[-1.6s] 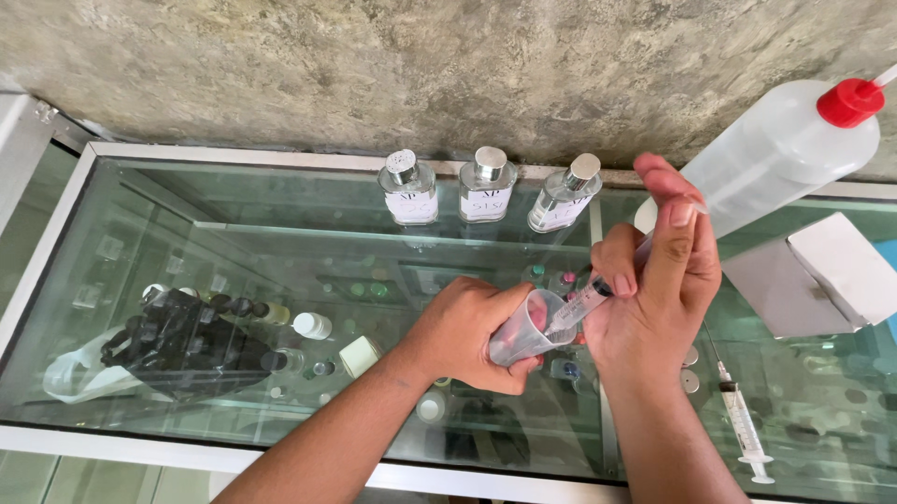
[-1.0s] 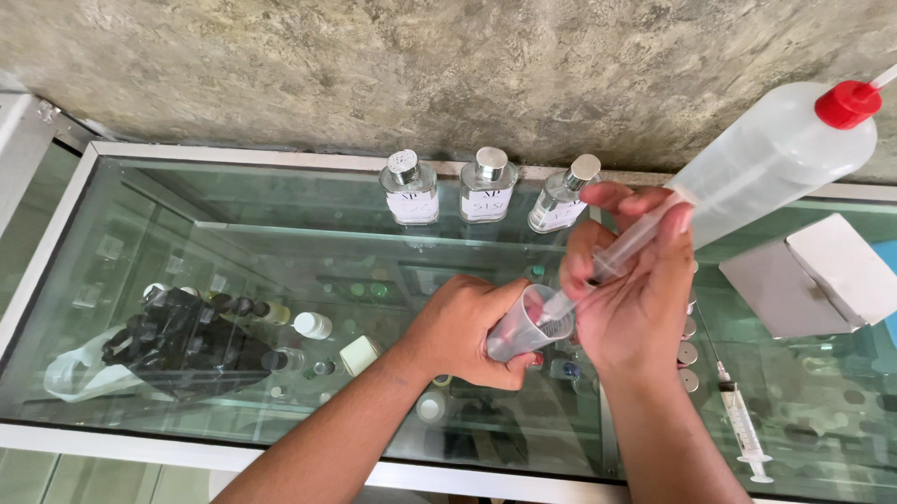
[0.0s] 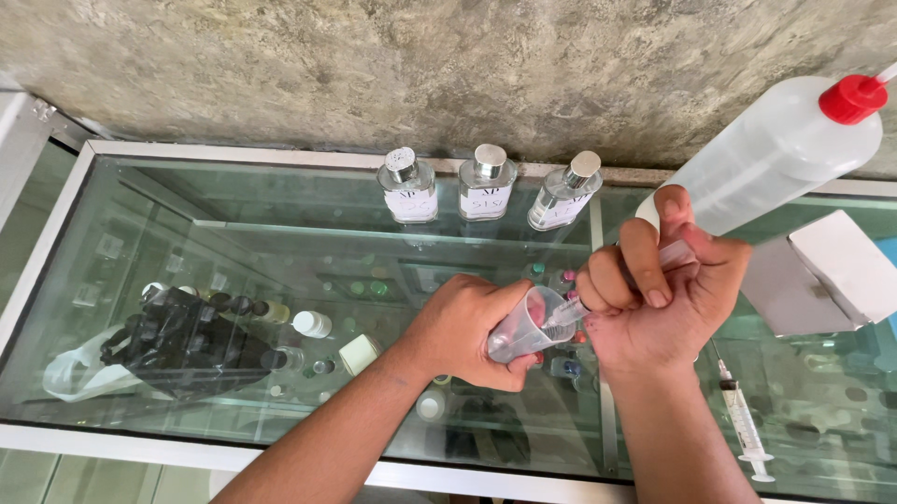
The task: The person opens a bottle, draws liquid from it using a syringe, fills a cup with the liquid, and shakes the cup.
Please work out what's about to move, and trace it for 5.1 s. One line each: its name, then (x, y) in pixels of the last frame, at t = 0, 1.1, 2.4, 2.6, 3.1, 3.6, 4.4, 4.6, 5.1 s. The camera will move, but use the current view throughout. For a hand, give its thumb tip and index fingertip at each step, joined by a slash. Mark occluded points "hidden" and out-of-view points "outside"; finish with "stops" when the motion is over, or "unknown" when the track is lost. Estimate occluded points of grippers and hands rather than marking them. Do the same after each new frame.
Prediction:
clear plastic syringe: (617, 284) (574, 268) (616, 267) (622, 266) (634, 276) (641, 272) (639, 284) (632, 285) (612, 296)
right hand: (685, 235)/(666, 228) (637, 239)/(611, 208) (687, 204)/(649, 213) (712, 216)/(652, 219) (744, 224)/(648, 288) (780, 240)/(658, 308) (753, 252)/(676, 300) (726, 253)/(675, 292) (670, 256)/(667, 268)

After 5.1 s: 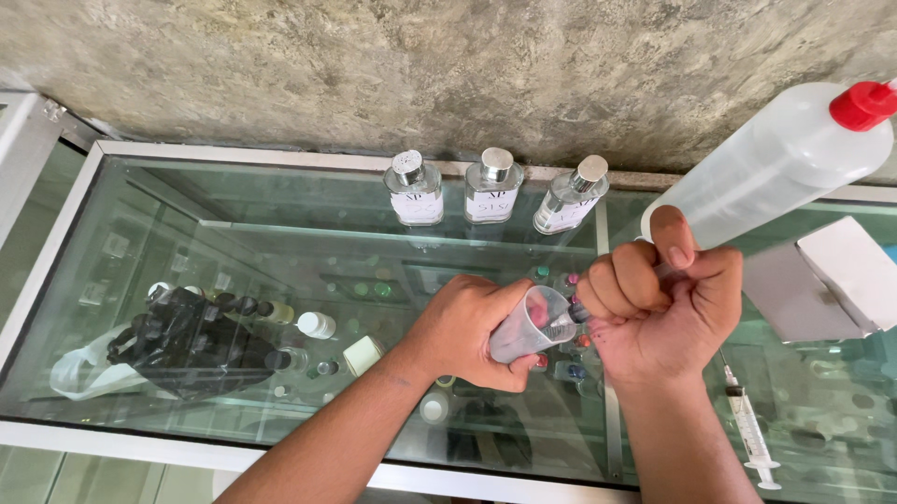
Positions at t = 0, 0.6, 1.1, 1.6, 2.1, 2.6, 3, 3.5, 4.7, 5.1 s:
clear plastic syringe: (619, 301) (588, 271) (592, 269) (601, 265) (619, 268) (616, 264) (625, 281) (634, 291) (648, 281) (652, 285)
right hand: (678, 262)/(675, 273) (635, 241)/(616, 238) (630, 223)/(613, 239) (647, 213)/(621, 213) (682, 213)/(643, 217) (688, 225)/(623, 225) (704, 232)/(675, 233) (732, 229)/(688, 241) (818, 242)/(677, 312) (772, 240)/(682, 293)

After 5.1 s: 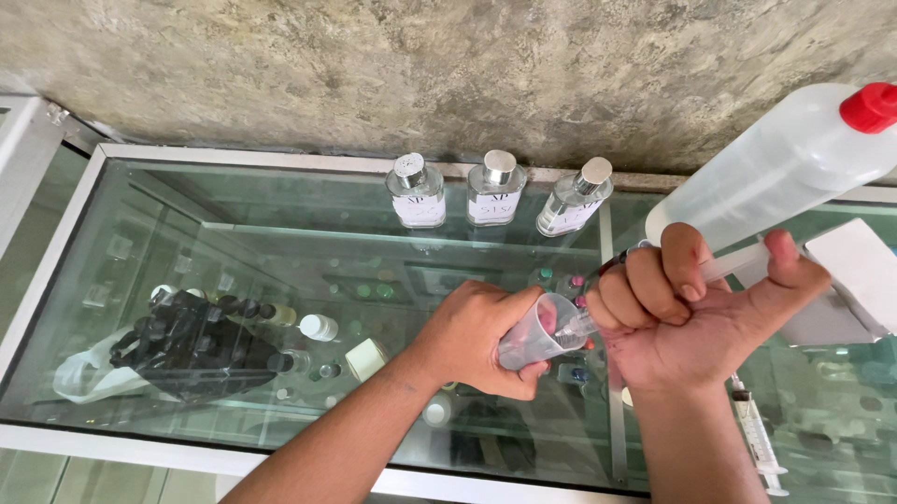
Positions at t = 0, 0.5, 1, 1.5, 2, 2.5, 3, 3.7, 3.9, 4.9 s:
clear plastic syringe: (659, 290) (638, 297) (629, 301) (597, 279) (616, 266) (628, 266) (641, 271) (628, 279) (633, 284) (662, 294)
right hand: (782, 245)/(689, 298) (714, 252)/(683, 261) (675, 261)/(701, 231) (676, 268)/(614, 247) (668, 218)/(646, 232) (691, 208)/(663, 212) (722, 219)/(679, 195) (698, 230)/(678, 236) (705, 233)/(682, 239) (777, 235)/(733, 238)

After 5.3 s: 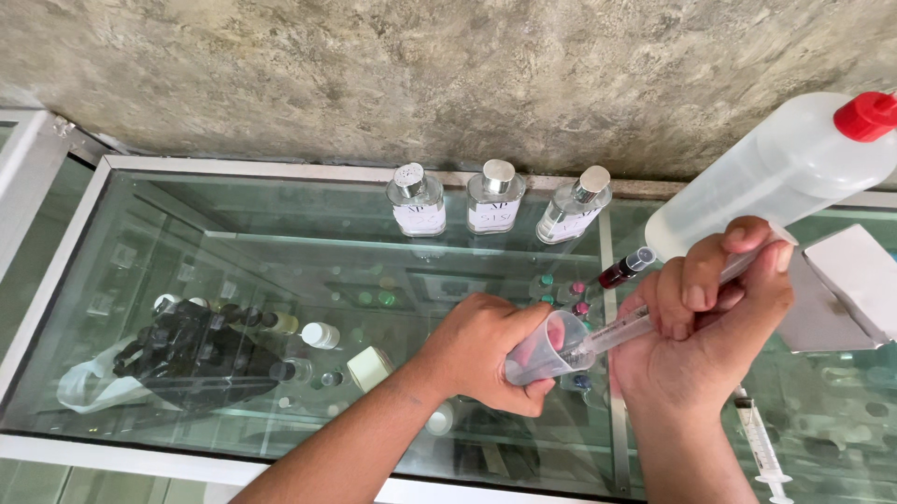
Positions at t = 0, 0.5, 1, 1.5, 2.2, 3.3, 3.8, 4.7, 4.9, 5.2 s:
clear plastic syringe: (666, 308) (628, 289) (652, 312) (642, 312) (625, 305) (620, 282) (626, 282) (630, 293) (637, 296) (646, 297)
right hand: (779, 245)/(733, 253) (754, 242)/(647, 277) (777, 272)/(712, 313) (726, 284)/(715, 288) (673, 266)/(698, 260) (677, 232)/(641, 229) (698, 237)/(654, 216) (711, 238)/(680, 236) (727, 238)/(688, 237) (744, 238)/(705, 236)

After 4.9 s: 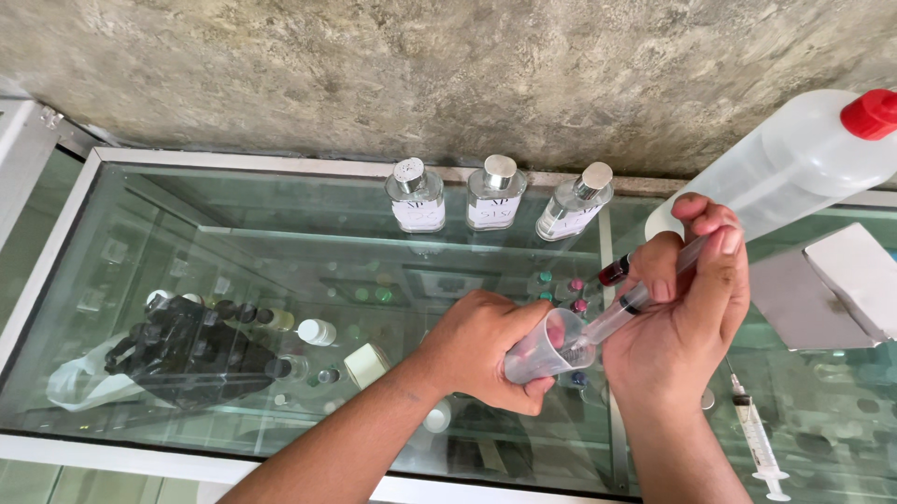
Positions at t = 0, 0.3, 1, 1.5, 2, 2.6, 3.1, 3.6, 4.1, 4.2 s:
clear plastic measuring cup: (544, 347) (544, 349) (542, 348) (537, 341) (540, 341) (541, 339) (532, 334) (514, 310) stops
clear plastic syringe: (641, 294) (650, 295) (669, 304) (678, 308) (671, 319) (679, 321) (766, 367) (581, 449) (544, 432) (551, 431)
left hand: (537, 384)/(550, 340) (538, 387)/(551, 341) (536, 386)/(549, 342) (533, 379)/(542, 336) (535, 377)/(543, 334) (536, 375)/(545, 334) (531, 370)/(537, 330) (523, 343)/(523, 309) (527, 342)/(526, 297) (526, 334)/(518, 282)
right hand: (732, 236)/(692, 234) (750, 236)/(709, 234) (806, 244)/(748, 246) (850, 277)/(718, 318) (806, 287)/(746, 303) (763, 285)/(791, 270) outside outside outside outside

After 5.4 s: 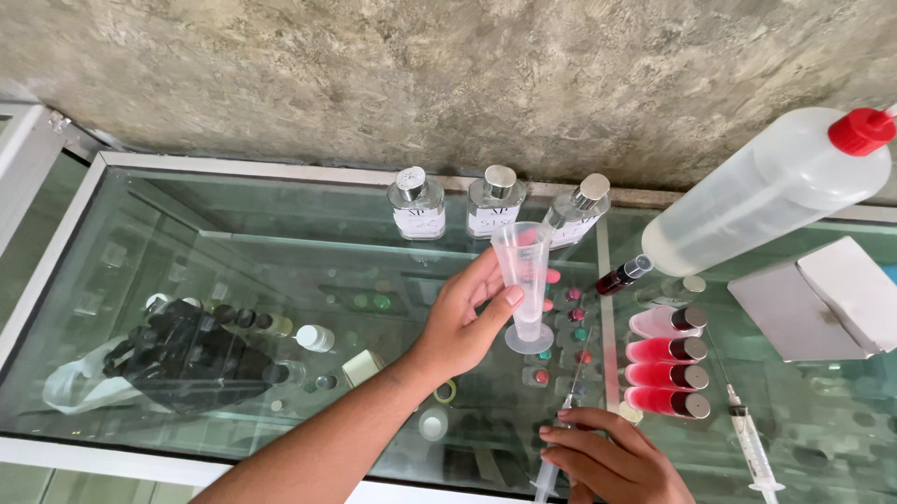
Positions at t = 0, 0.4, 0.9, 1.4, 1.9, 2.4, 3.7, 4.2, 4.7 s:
clear plastic measuring cup: (526, 286) (517, 286) (528, 285) (519, 278) (510, 288) (509, 295) (505, 296) (500, 292) (491, 297)
left hand: (521, 290)/(533, 237) (515, 289)/(535, 246) (541, 309)/(524, 259) (524, 293)/(539, 251) (527, 306)/(519, 267) (517, 297)/(541, 254) (500, 282)/(532, 252) (474, 261)/(529, 242) (500, 286)/(511, 258)
right hand: (583, 459)/(550, 457) (571, 450)/(534, 441) (565, 449)/(533, 437) stops

